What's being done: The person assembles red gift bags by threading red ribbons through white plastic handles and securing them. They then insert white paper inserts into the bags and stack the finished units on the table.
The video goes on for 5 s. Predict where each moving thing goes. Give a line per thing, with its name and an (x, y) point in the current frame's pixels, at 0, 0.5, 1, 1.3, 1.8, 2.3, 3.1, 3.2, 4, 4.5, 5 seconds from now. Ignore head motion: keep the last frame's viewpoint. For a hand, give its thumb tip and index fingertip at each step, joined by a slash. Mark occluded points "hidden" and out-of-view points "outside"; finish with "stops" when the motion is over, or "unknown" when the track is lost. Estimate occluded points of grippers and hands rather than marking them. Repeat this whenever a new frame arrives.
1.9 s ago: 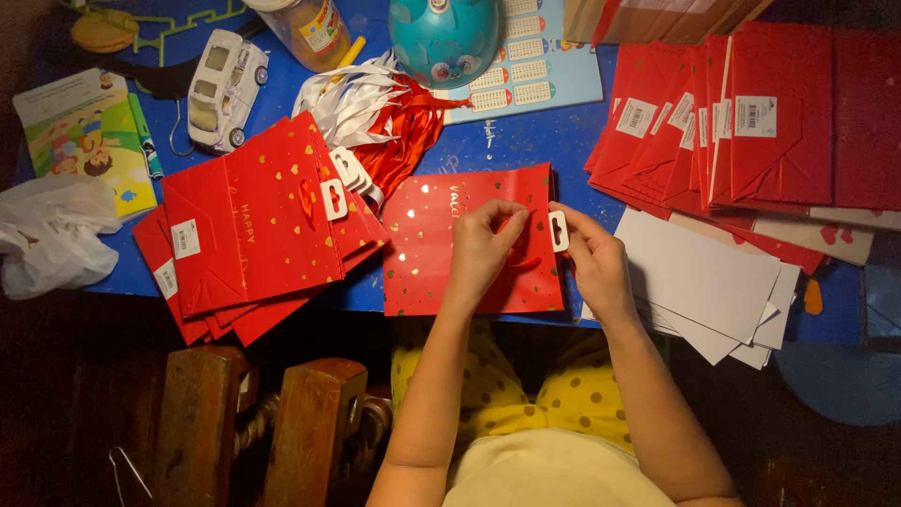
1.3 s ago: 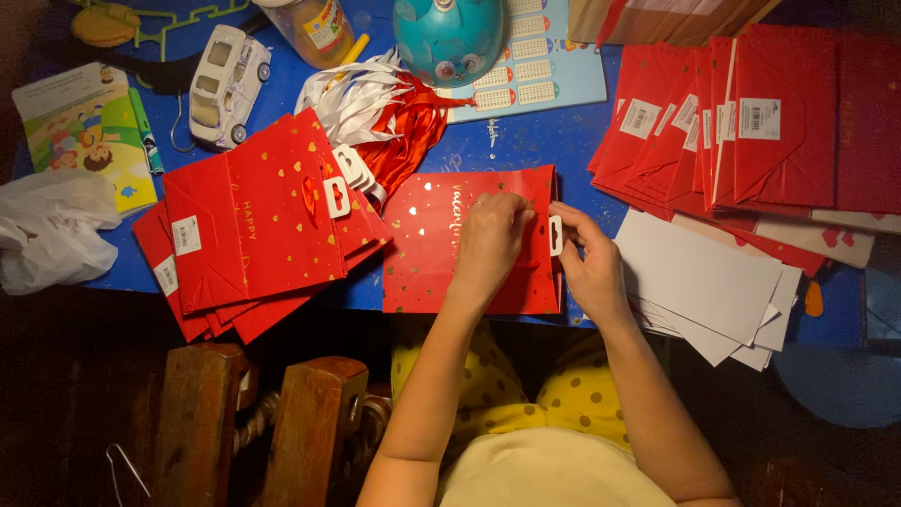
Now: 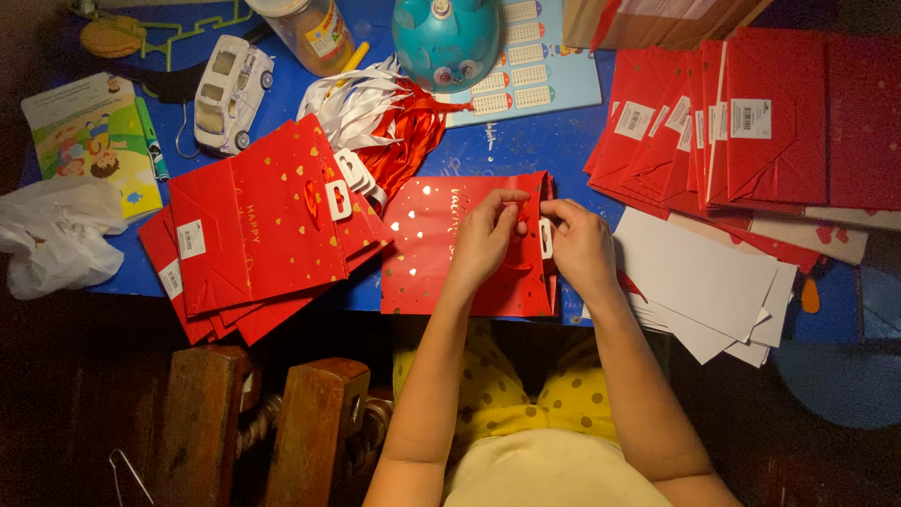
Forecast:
red gift bag with gold hearts: (466, 245) (466, 245) (468, 246) (472, 245) (470, 239) (500, 237) (494, 232) (504, 234) (537, 278) (554, 285) (559, 282)
red ribbon: (522, 258) (524, 250) (551, 218) (563, 204) (547, 241) (540, 236) (520, 236) (529, 243) (512, 258) (554, 278) (595, 275)
left hand: (515, 200)/(527, 195) (524, 196)/(530, 200) (529, 212)/(529, 208) (569, 273)/(540, 210) (520, 249)/(518, 218) (528, 292)/(537, 245) (498, 285)/(514, 249) (504, 294)/(521, 257) (466, 292)/(474, 267) (473, 295)/(491, 268) (512, 321)/(495, 286)
right hand: (546, 220)/(543, 206) (563, 202)/(563, 202) (592, 184)/(580, 185) (597, 187)/(585, 187) (579, 231)/(562, 220) (547, 303)/(541, 295) (556, 308)/(561, 250) (552, 310)/(562, 281) (587, 303)/(629, 260) (623, 296)/(634, 297) (641, 295)/(657, 283)

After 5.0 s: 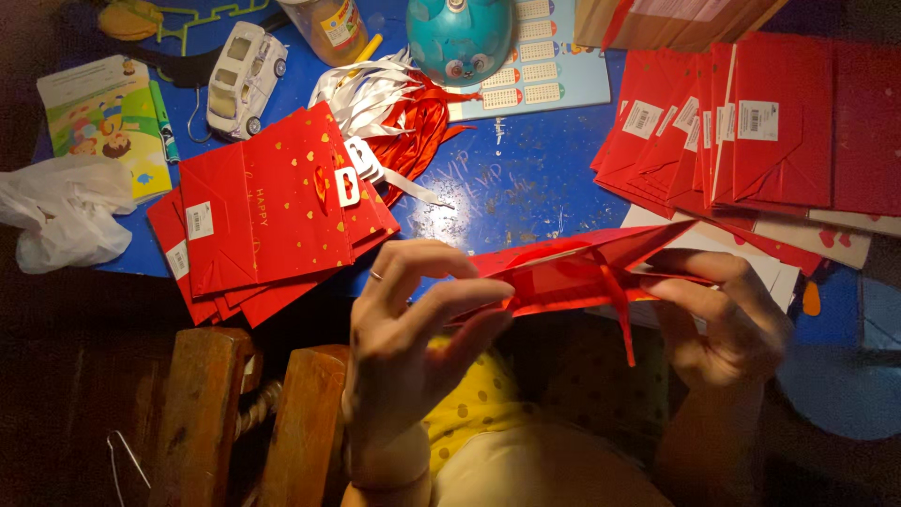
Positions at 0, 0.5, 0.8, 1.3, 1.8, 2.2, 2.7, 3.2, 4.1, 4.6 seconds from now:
red gift bag with gold hearts: (563, 273) (571, 282) (586, 295) (583, 290) (606, 284) (592, 282) (572, 274) (587, 274) (592, 200) (559, 227)
red ribbon: (598, 268) (605, 282) (622, 285) (591, 297) (592, 313) (594, 303) (622, 289) (597, 281) hidden hidden
left hand: (515, 308)/(501, 272) (541, 390)/(528, 312) (538, 414)/(519, 321) (501, 342)/(522, 321) (569, 377)/(558, 369) (531, 303)/(531, 278) (569, 374)/(559, 304) (594, 362)/(530, 271) (446, 293)/(403, 223) (558, 271)/(516, 216)
right hand: (644, 290)/(659, 279) (660, 287)/(676, 283) (686, 278)/(705, 283) (657, 308)/(683, 303) (660, 319)/(684, 316) (667, 329)/(678, 328) (668, 303)/(678, 306) (656, 316)/(668, 313) (726, 259)/(725, 260) (654, 246)/(654, 230)

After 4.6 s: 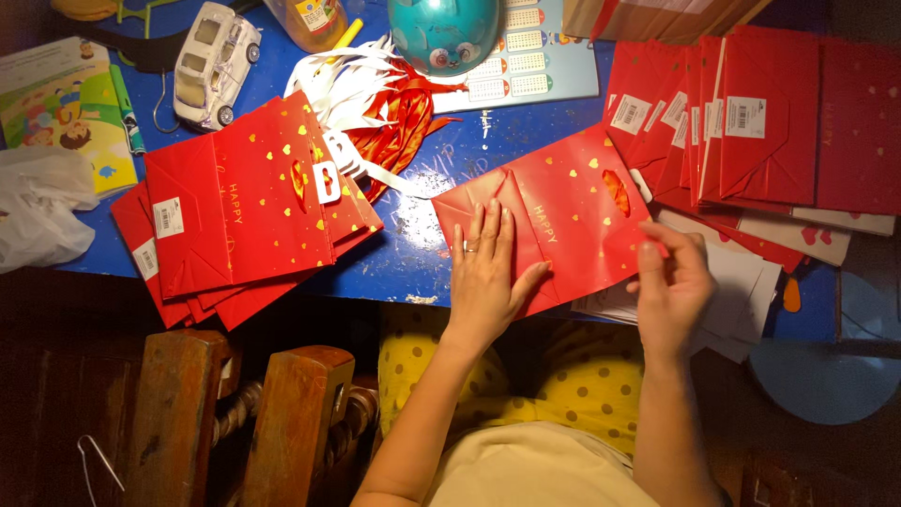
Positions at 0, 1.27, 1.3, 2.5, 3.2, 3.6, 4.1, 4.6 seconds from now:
red gift bag with gold hearts: (546, 223) (507, 210) stops
left hand: (545, 266)/(503, 211) (501, 161)/(500, 153) (502, 161)/(501, 154) (515, 241)/(495, 200) (520, 250)/(496, 211) stops
right hand: (640, 242)/(641, 226) outside outside (533, 206)/(532, 206) (526, 216)/(529, 212) (521, 221)/(527, 214) (518, 214)/(531, 200) (520, 220)/(533, 209)

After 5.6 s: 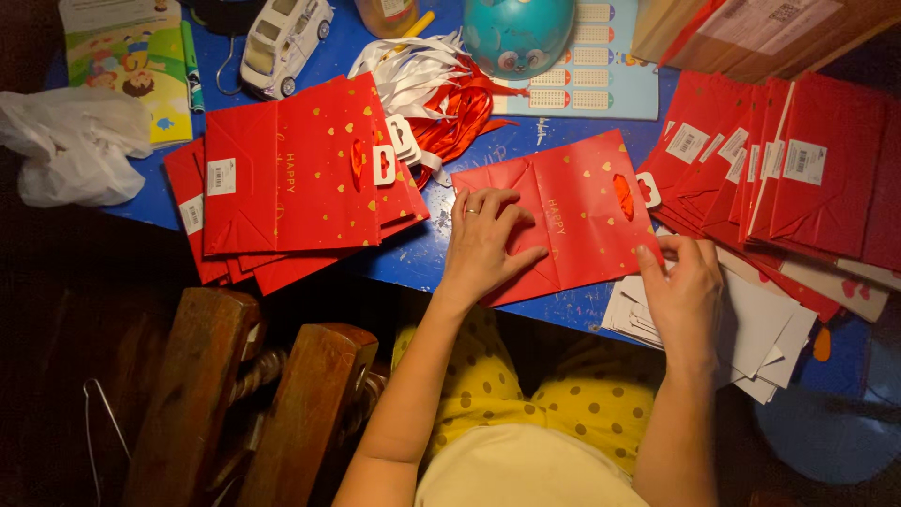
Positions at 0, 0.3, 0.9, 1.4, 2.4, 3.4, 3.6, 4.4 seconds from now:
red gift bag with gold hearts: (556, 218) (575, 201) (349, 159) (319, 170) stops
red gift bag with gold hearts: (847, 172) (847, 172) (847, 172) (847, 172) (847, 172) (735, 200) (660, 212) (592, 155)
left hand: (542, 254)/(525, 219) (552, 263)/(541, 250) (480, 259)/(471, 250) (451, 246)/(440, 226) (679, 270)/(723, 242) (651, 258)/(687, 195) (575, 235)/(592, 181) (577, 235)/(580, 213)
right hand: (643, 251)/(663, 244) (690, 239)/(697, 236) (479, 189)/(475, 173) (460, 229)/(449, 207) (702, 285)/(729, 259) (663, 280)/(676, 244) (609, 296)/(619, 256) (615, 273)/(622, 250)

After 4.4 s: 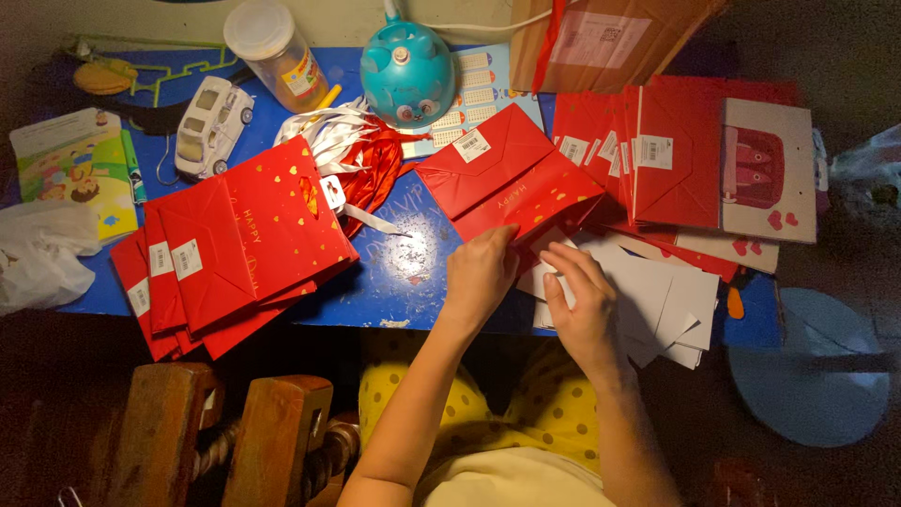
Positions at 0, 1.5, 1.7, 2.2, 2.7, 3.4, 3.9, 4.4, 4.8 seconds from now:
red gift bag with gold hearts: (510, 176) (495, 213) (487, 213) (472, 205) (495, 216) (520, 184) (550, 192) (519, 181) (517, 199)
white paper insert: (619, 289) (619, 289) (622, 294) (614, 296) (772, 191) hidden hidden hidden hidden
left hand: (514, 249)/(511, 229) (503, 321)/(484, 273) (489, 311)/(483, 271) (459, 302)/(464, 265) (448, 219)/(448, 200) (476, 186)/(477, 171) (485, 179)/(488, 165) (455, 166)/(454, 153) (464, 186)/(465, 173)
right hand: (549, 276)/(550, 254) (611, 265)/(621, 240) (619, 313)/(652, 246) (613, 318)/(644, 260) (790, 277)/(814, 263) (583, 223)/(586, 224) (503, 183)/(501, 181) (489, 188)/(485, 183) (460, 199)/(454, 189)

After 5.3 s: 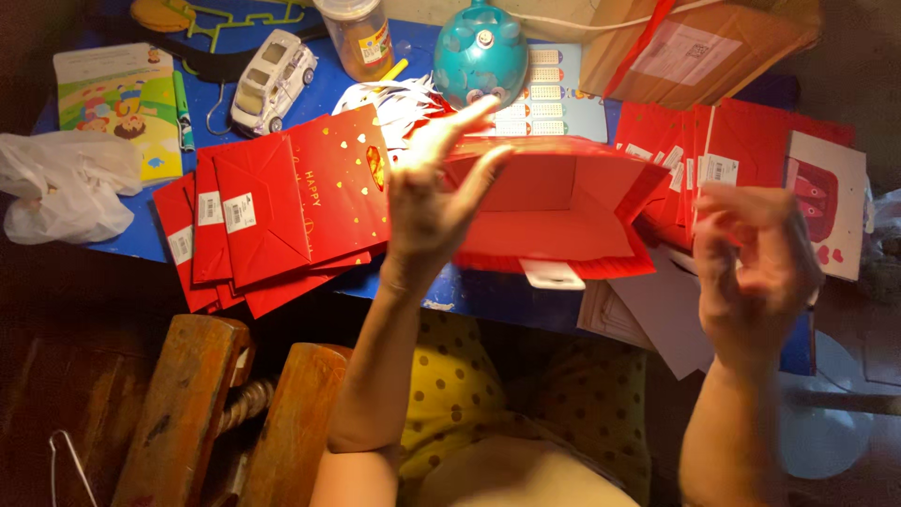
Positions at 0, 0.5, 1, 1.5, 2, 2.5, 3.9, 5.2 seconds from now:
red gift bag with gold hearts: (552, 207) (547, 186) (548, 187) (533, 178) (564, 223) (549, 219) (537, 225) (491, 242)
red ribbon: hidden hidden hidden hidden hidden hidden (461, 161) (624, 263)
left hand: (503, 155)/(486, 108) (434, 222)/(436, 137) (494, 201)/(473, 158) (473, 207)/(459, 175) (565, 338)/(585, 323) (566, 297)/(523, 231) (534, 303)/(519, 266) (586, 242)/(552, 185)
right hand: (667, 237)/(688, 195) (588, 210)/(624, 149) (575, 201)/(592, 175) (570, 222)/(605, 182) (593, 262)/(588, 249) (567, 282)/(611, 235) (476, 133)/(480, 132) (619, 181)/(610, 176)

